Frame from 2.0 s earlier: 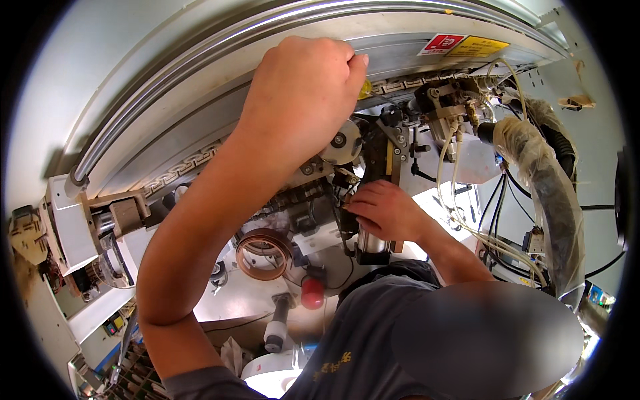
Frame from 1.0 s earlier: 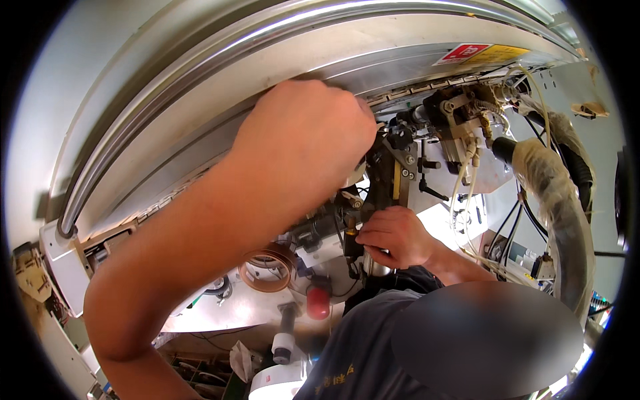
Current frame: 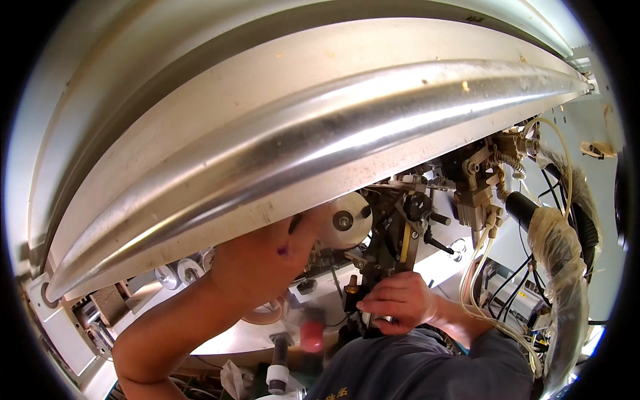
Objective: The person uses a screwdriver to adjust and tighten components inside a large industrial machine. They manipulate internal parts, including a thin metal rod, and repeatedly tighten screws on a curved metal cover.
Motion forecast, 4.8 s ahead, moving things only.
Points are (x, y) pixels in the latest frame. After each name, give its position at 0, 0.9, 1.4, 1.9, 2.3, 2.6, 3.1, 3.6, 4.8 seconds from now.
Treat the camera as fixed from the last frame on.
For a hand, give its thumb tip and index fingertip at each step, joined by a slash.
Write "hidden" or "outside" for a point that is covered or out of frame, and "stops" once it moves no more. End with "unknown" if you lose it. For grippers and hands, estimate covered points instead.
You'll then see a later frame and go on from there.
long screwdriver with yellow and black handle: (296, 222) (292, 232) (290, 238) hidden hidden hidden hidden hidden (348, 214)
left hand: (306, 225)/(324, 192) (340, 216)/(343, 190) (303, 264)/(321, 214) (318, 283)/(348, 235) (309, 233)/(325, 208) (295, 227)/(304, 207) (304, 227)/(306, 211) (302, 255)/(310, 225) (302, 260)/(313, 223)
right hand: (376, 314)/(363, 305) (380, 313)/(368, 305) (380, 311)/(366, 305) (377, 316)/(366, 309) (376, 316)/(362, 310) (375, 324)/(360, 316) (376, 325)/(356, 313) (380, 315)/(370, 309) (365, 309)/(352, 291)

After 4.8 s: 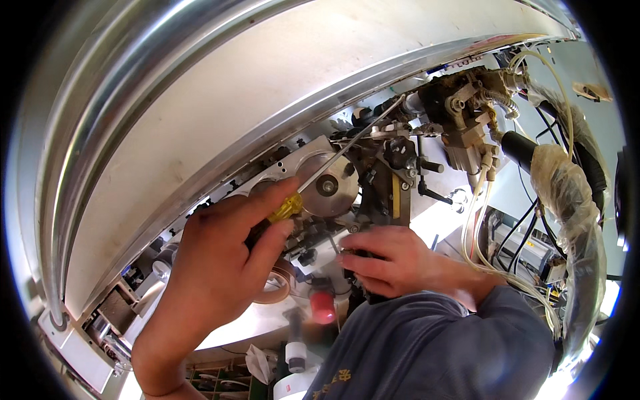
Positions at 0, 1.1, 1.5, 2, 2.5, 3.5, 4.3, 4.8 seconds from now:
long screwdriver with yellow and black handle: (322, 171) (349, 136) (349, 131) (352, 137) (355, 132) (347, 134) (290, 191) (271, 216)
left hand: (279, 228)/(286, 186) (279, 206)/(277, 176) (293, 199)/(293, 174) (290, 214)/(289, 188) (291, 205)/(288, 185) (297, 196)/(297, 170) (285, 205)/(287, 183) (323, 194)/(311, 192)
right hand: (363, 273)/(345, 255) (275, 215)/(289, 175) (279, 207)/(289, 163) (276, 216)/(287, 168) (287, 206)/(290, 163) (289, 198)/(292, 151) (285, 212)/(278, 155) (302, 222)/(307, 149)

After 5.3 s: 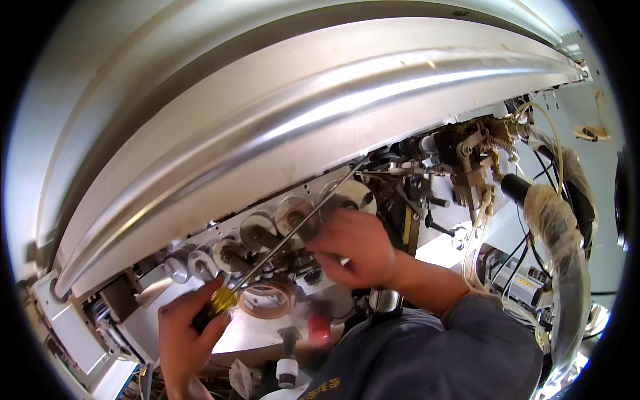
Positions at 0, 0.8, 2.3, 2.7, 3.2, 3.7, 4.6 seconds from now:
long screwdriver with yellow and black handle: (279, 246) outside outside outside outside outside outside
left hand: (227, 321)/(213, 284) outside outside outside unknown
right hand: (324, 253)/(311, 234) outside outside outside outside outside (436, 393)/(431, 394)

